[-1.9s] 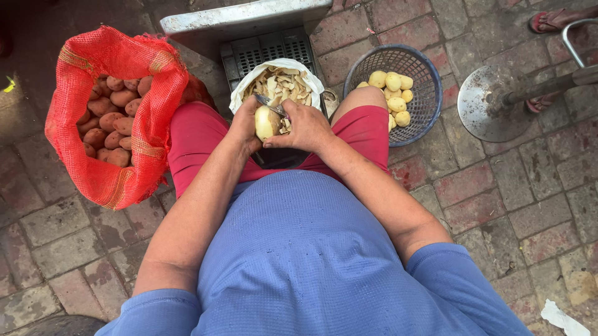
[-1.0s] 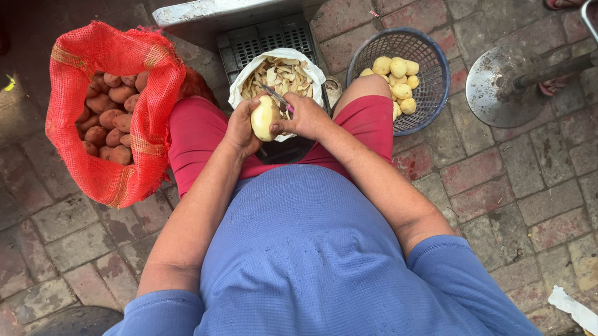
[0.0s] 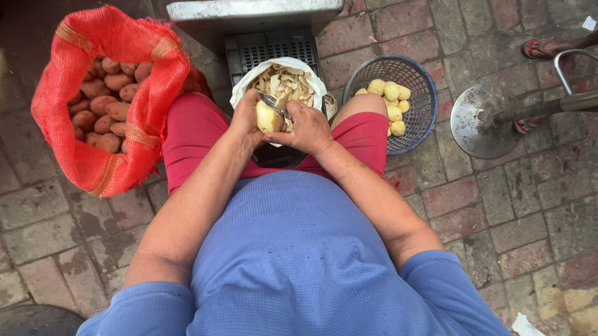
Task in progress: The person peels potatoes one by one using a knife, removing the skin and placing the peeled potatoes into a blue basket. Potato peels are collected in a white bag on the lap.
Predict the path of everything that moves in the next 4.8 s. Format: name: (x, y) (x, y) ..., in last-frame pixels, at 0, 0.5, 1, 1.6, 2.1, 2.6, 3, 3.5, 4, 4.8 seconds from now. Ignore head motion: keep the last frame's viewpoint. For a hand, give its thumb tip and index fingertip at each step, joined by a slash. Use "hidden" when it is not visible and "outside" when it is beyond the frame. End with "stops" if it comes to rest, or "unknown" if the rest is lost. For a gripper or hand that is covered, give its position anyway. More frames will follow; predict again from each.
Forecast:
pink-handled peeler knife: (278, 108) (279, 115) (287, 102) (281, 110) (278, 107) (273, 121) (279, 110) (290, 106) (288, 107) (284, 107)
left hand: (262, 95)/(277, 94) (255, 91)/(274, 97) (260, 102)/(277, 98) (257, 97)/(274, 94) (258, 95)/(270, 92) (252, 96)/(267, 94) (257, 92)/(276, 98) (251, 95)/(265, 98) (261, 108)/(275, 101) (258, 100)/(269, 100)
right hand: (265, 140)/(291, 114) (269, 127)/(289, 119) (277, 132)/(290, 107) (273, 126)/(293, 120) (264, 138)/(291, 120) (266, 130)/(291, 125) (269, 131)/(293, 120) (278, 120)/(287, 110) (278, 142)/(287, 104) (270, 144)/(291, 113)

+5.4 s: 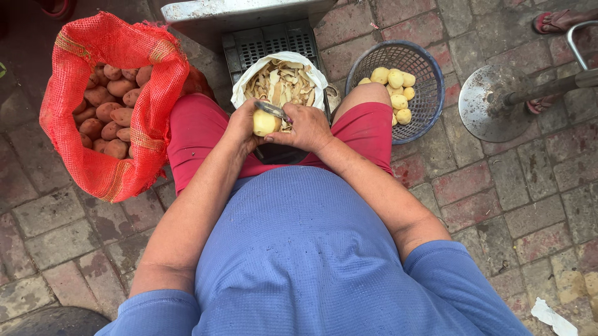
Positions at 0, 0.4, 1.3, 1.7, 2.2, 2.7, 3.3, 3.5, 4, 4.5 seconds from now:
pink-handled peeler knife: (279, 113) (282, 119) (278, 110) (277, 112) (284, 107) (308, 112) (351, 118) (362, 119) (427, 136) (411, 153)
peeled yellow potato: (266, 121) (261, 115) (262, 123) (261, 118) (257, 115) (283, 110) (313, 115) (322, 113) (398, 123) (398, 123)
left hand: (259, 99)/(271, 102) (251, 100)/(267, 101) (257, 105)/(269, 98) (252, 102)/(261, 96) (244, 102)/(255, 102) (279, 111)/(282, 95) (305, 118)/(306, 91) (218, 29)/(207, 3) (306, 153)/(305, 136) (312, 151)/(308, 136)
right hand: (266, 140)/(291, 121) (270, 130)/(287, 118) (266, 141)/(290, 118) (264, 136)/(289, 120) (268, 126)/(282, 102) (287, 118)/(291, 99) (344, 115)/(335, 114) (360, 116)/(347, 115) (431, 122)/(422, 127) (426, 128)/(422, 131)

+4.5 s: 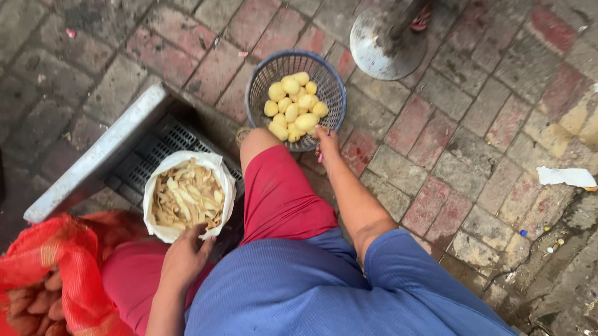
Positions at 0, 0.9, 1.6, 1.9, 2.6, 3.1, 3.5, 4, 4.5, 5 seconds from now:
pink-handled peeler knife: (320, 154) hidden (82, 220) (86, 244) outside (167, 245) (169, 225) (172, 183) (168, 204) (165, 208)
large oblong potato: hidden hidden hidden hidden hidden hidden (103, 231) (158, 203) (177, 204) (170, 204)
left hand: (212, 238)/(204, 225) (85, 219)/(66, 217) (117, 258)/(104, 242) (105, 276)/(89, 263) (97, 270)/(96, 273) (54, 271)/(55, 269) (86, 227)/(108, 205) (143, 212)/(159, 193) (152, 202)/(171, 189) (142, 206)/(163, 191)
right hand: (315, 128)/(316, 131) (314, 148)/(319, 152) (95, 227)/(71, 218) (96, 242)/(82, 241) outside (175, 256)/(169, 249) (200, 198)/(191, 184) (168, 208)/(160, 186) (171, 238)/(167, 195) (162, 228)/(183, 200)

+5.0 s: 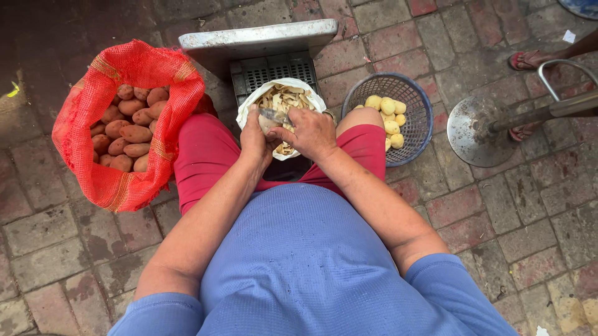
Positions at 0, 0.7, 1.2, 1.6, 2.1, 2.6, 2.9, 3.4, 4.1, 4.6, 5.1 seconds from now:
pink-handled peeler knife: (281, 119) (277, 115) (290, 109) (288, 108) (296, 109) (290, 111) (294, 108) (284, 117) (286, 114) (279, 117) (278, 121)
large oblong potato: (271, 122) (268, 123) (278, 125) (276, 122) (284, 125) (280, 123) (281, 123) (274, 130) (268, 133) (269, 134) (269, 129)
left hand: (254, 106)/(272, 108) (250, 111)/(272, 110) (268, 124)/(275, 113) (281, 131)/(270, 114) (293, 145)/(277, 110) (292, 140)/(271, 110) (290, 141)/(273, 109) (282, 142)/(267, 113) (257, 117)/(274, 119) (260, 117)/(273, 120) (256, 111)/(268, 113)
right hand: (269, 132)/(296, 123) (264, 126)/(288, 124) (279, 122)/(297, 124) (281, 119)/(298, 124) (281, 129)/(300, 122) (283, 119)/(299, 123) (279, 125)/(294, 117) (279, 122)/(296, 129) (279, 140)/(291, 114) (269, 145)/(293, 125) (265, 147)/(291, 132)

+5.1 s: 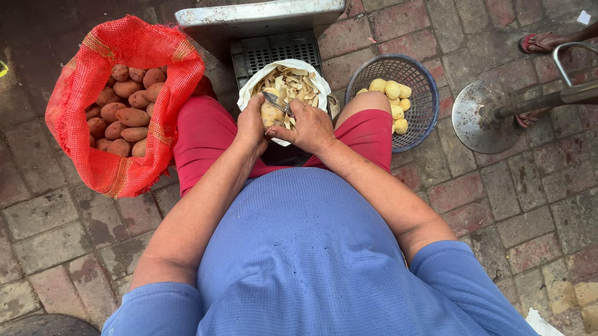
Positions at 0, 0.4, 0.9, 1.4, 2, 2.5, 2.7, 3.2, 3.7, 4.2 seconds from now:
pink-handled peeler knife: (281, 106) (279, 109) (276, 118) (285, 105) (286, 103) (282, 110) (283, 115) (280, 112) (283, 115) (285, 105)
large oblong potato: (272, 114) (271, 112) (268, 109) (270, 123) (274, 117) (274, 105) (269, 113) (261, 109) (258, 123) (255, 127)
left hand: (258, 96)/(271, 97) (256, 96)/(270, 95) (250, 102)/(265, 97) (263, 106)/(276, 109) (266, 96)/(276, 97) (262, 96)/(278, 95) (266, 96)/(281, 96) (250, 96)/(265, 95) (247, 104)/(257, 104) (246, 113)/(260, 113)
right hand: (268, 134)/(295, 117) (269, 129)/(293, 116) (273, 126)/(291, 119) (277, 138)/(285, 104) (274, 138)/(297, 113) (277, 121)/(296, 117) (274, 127)/(290, 119) (272, 125)/(292, 119) (281, 122)/(281, 119) (281, 111)/(277, 114)

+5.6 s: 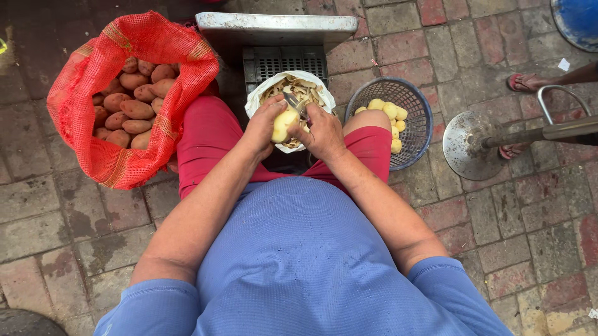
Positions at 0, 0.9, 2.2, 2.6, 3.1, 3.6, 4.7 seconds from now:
pink-handled peeler knife: (297, 106) (280, 128) (289, 118) (286, 116) (282, 119) (288, 112) (279, 115)
large oblong potato: (284, 124) (276, 118) (273, 131) (275, 121) (274, 111) (275, 115) (256, 124)
left hand: (282, 103)/(290, 95) (265, 104)/(279, 102) (270, 110)/(282, 104) (268, 100)/(280, 99) (261, 95)/(277, 95) (267, 98)/(285, 105) (248, 108)/(266, 107)
right hand: (284, 134)/(308, 119) (277, 135)/(297, 129) (280, 133)/(297, 129) (273, 136)/(295, 122) (273, 130)/(294, 119) (274, 131)/(298, 119) (274, 124)/(270, 120)

